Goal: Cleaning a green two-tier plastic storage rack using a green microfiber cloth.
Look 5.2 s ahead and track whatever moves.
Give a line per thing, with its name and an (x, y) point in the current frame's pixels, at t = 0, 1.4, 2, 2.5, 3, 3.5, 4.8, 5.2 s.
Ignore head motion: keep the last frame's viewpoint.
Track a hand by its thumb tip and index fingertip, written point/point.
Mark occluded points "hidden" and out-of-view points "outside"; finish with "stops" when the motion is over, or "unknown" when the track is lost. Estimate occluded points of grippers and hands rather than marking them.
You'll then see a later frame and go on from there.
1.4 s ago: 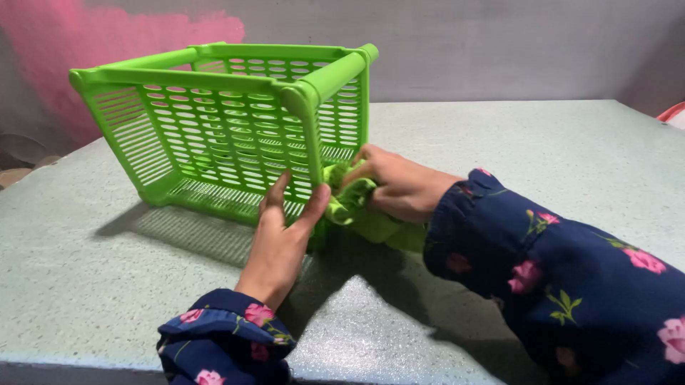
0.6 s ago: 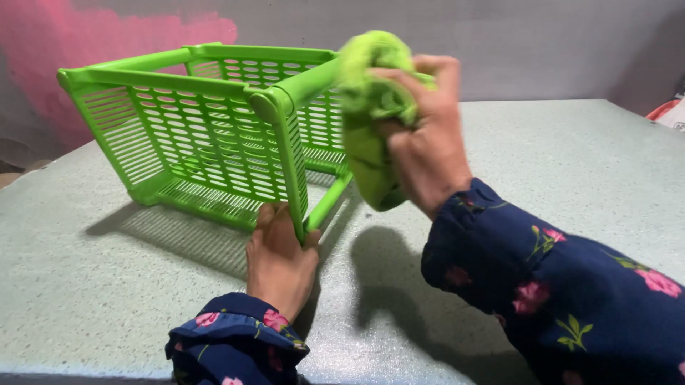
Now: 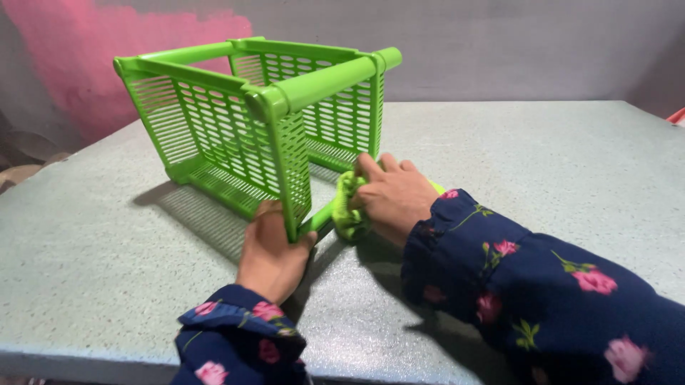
green two-tier plastic rack: (260, 134) (239, 125) (267, 135) (264, 138) (271, 141) (254, 141) (246, 131) (262, 130)
green microfiber cloth: (353, 205) (352, 205) (312, 57) (357, 143) (377, 178) (417, 163) (330, 246) (384, 114)
left hand: (315, 232)/(297, 211) (233, 126)/(245, 152) (201, 125)/(240, 173) (196, 127)/(231, 183) (156, 130)/(198, 161) (121, 129)/(163, 147) (310, 185)/(217, 184) (306, 206)/(231, 177)
right hand: (372, 211)/(354, 212) (374, 209)/(334, 207) (332, 102)/(299, 52) (351, 174)/(360, 125) (376, 182)/(374, 152) (423, 140)/(416, 148) (358, 257)/(324, 248) (393, 120)/(384, 71)

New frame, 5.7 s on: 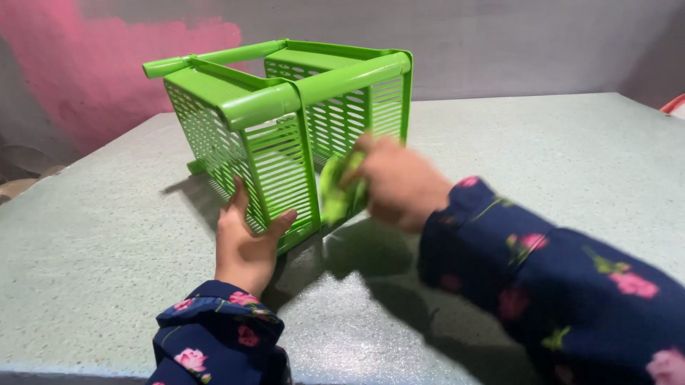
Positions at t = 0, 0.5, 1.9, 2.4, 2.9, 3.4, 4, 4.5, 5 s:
green two-tier plastic rack: (291, 139) (302, 138) (280, 152) (294, 137) (300, 151) (302, 145) (269, 129) (249, 130) (252, 130)
green microfiber cloth: (342, 187) (411, 144) (353, 135) (286, 201) (388, 132) (450, 190) (438, 187) (392, 214) (390, 95)
left hand: (294, 213)/(258, 179) (273, 215)/(251, 173) (261, 150)/(224, 118) (263, 149)/(231, 123) (223, 187)/(220, 153) (213, 180)/(200, 172) (247, 161)/(212, 144) (341, 131)/(323, 134) (330, 169)/(319, 154)
right hand: (380, 202)/(345, 189) (418, 144)/(407, 117) (357, 113)/(349, 101) (301, 222)/(279, 195) (403, 153)/(373, 129) (443, 164)/(451, 173) (426, 167)/(400, 158) (374, 190)/(355, 187) (400, 95)/(377, 57)

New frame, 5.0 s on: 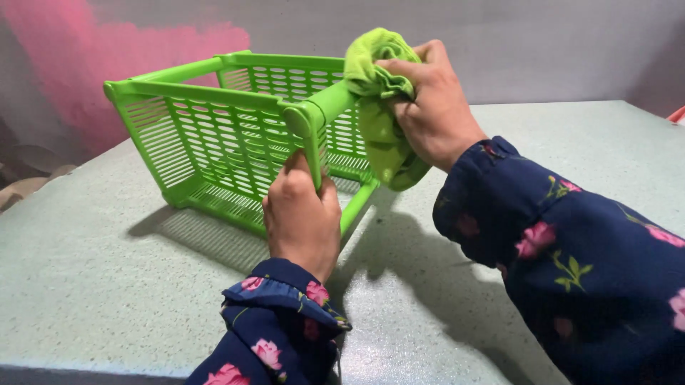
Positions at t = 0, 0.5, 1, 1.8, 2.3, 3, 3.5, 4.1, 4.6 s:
green two-tier plastic rack: (248, 139) (256, 140) (268, 140) (275, 140) (234, 149) (285, 160) (284, 159) (325, 147) (345, 146)
green microfiber cloth: (385, 105) (418, 174) (390, 204) (426, 175) (379, 133) (337, 177) (443, 170) (478, 117) (494, 107)
left hand: (326, 177)/(315, 163) (329, 187)/(321, 177) (242, 193)/(196, 180) (352, 155)/(325, 147) (238, 144)/(265, 192) (188, 143)/(222, 172) (148, 136)/(188, 134) (215, 133)/(236, 159) (246, 175)/(254, 165)
right hand: (395, 105)/(372, 67) (411, 148)/(394, 101) (376, 176)/(356, 137) (430, 151)/(419, 147) (393, 125)/(382, 106) (344, 212)/(333, 158) (450, 175)/(449, 136) (472, 100)/(458, 85) (489, 91)/(482, 73)

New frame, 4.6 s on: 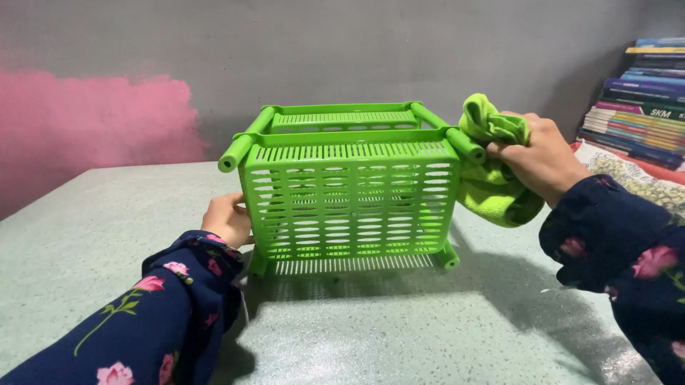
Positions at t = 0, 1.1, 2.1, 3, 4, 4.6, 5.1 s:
green two-tier plastic rack: (351, 187) (380, 186) (339, 192) (411, 177) (401, 178) (402, 183) (408, 185)
green microfiber cloth: (495, 163) (467, 300) (504, 230) (429, 264) (514, 193) (544, 244) (449, 218)
left hand: (255, 213)/(263, 202) (360, 238)/(283, 197) (279, 237)/(243, 199) (406, 214)/(327, 187) (389, 203)/(310, 145) (344, 182)/(271, 136) (412, 208)/(346, 142)
right hand: (490, 148)/(483, 132) (454, 274)/(466, 256) (494, 215)/(494, 221) (434, 250)/(409, 211) (514, 190)/(530, 157) (535, 221)/(526, 217) (456, 190)/(442, 183)

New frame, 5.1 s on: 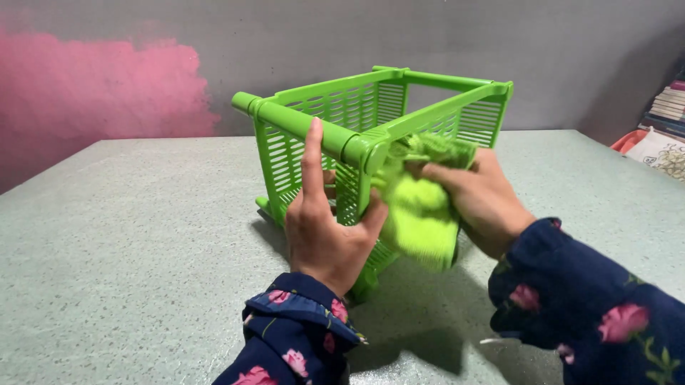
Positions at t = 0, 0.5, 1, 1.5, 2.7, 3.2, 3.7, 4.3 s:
green two-tier plastic rack: (375, 166) (372, 156) (366, 172) (361, 164) (321, 153) (328, 152) (295, 153) (278, 157)
green microfiber cloth: (420, 198) (360, 233) (462, 197) (519, 240) (407, 175) (407, 255) (464, 198) (452, 209)
left hand: (379, 191)/(304, 120) (336, 182)/(266, 120) (283, 184)/(238, 119) (265, 173)/(233, 137) (357, 198)/(321, 189) (351, 236)/(330, 219) (261, 218)/(218, 201) (225, 180)/(181, 164)
right hand: (426, 168)/(411, 162) (377, 245)/(357, 196) (479, 205)/(466, 183) (502, 216)/(505, 223) (413, 172)/(415, 147) (393, 242)/(390, 235) (459, 172)/(446, 174) (448, 185)/(437, 182)

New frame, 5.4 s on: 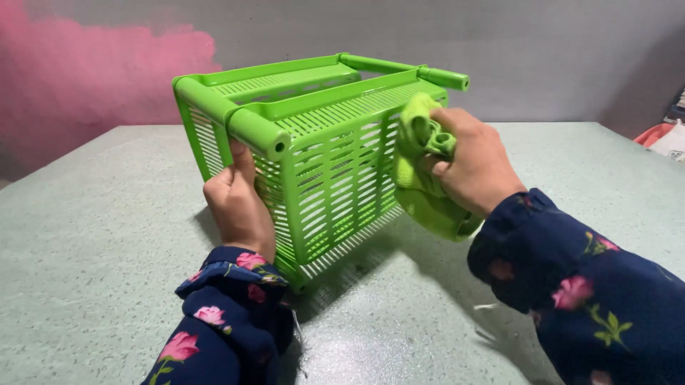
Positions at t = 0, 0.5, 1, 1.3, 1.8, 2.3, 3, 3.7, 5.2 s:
green two-tier plastic rack: (310, 166) (307, 167) (268, 166) (268, 169) (256, 166) (268, 176) (286, 155) (285, 157) (223, 170)
green microfiber cloth: (426, 169) (371, 248) (445, 185) (440, 205) (416, 191) (328, 232) (413, 154) (415, 176) (363, 251)
left hand: (232, 138)/(273, 168) (191, 141)/(237, 156) (131, 146)/(150, 163) (126, 155)/(148, 162) (123, 199)/(136, 215) (187, 192)/(176, 191) (314, 212)/(224, 153) (295, 215)/(199, 144) (322, 170)/(256, 151)
right hand: (429, 163)/(429, 117) (357, 231)/(355, 192) (446, 160)/(436, 158) (433, 176)/(429, 184) (419, 173)/(405, 153) (349, 255)/(338, 238) (414, 132)/(409, 109) (423, 145)/(412, 125) (335, 235)/(319, 202)

